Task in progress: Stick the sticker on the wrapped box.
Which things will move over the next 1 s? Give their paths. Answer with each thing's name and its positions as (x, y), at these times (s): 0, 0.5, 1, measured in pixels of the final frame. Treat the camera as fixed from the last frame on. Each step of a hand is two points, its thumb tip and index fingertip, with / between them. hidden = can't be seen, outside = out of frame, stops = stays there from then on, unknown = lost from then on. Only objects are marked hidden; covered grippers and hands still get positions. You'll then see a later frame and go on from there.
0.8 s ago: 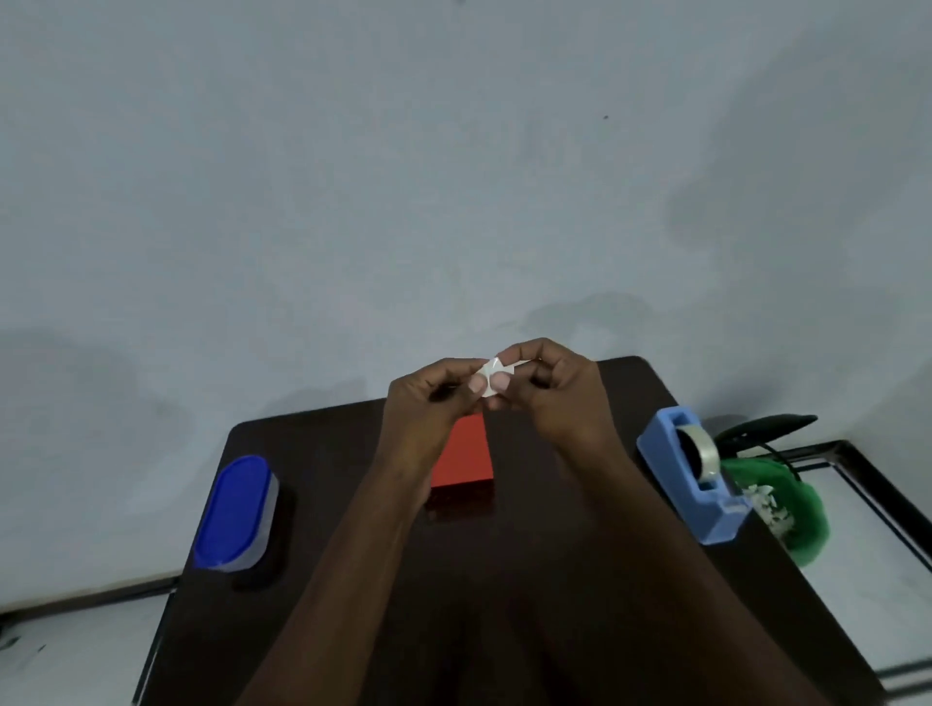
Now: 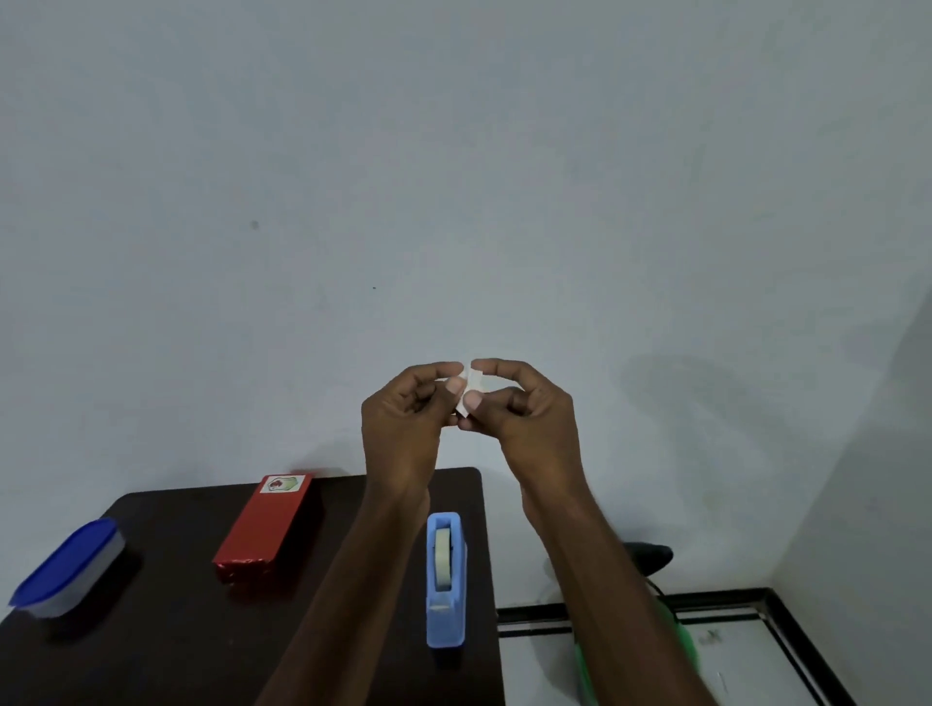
white sticker backing paper: (467, 386) (551, 359) (621, 360)
left hand: (455, 381)/(459, 369) (548, 361)/(556, 359) (604, 355)/(616, 354)
right hand: (469, 398)/(474, 373) (558, 356)/(559, 367) (627, 349)/(615, 370)

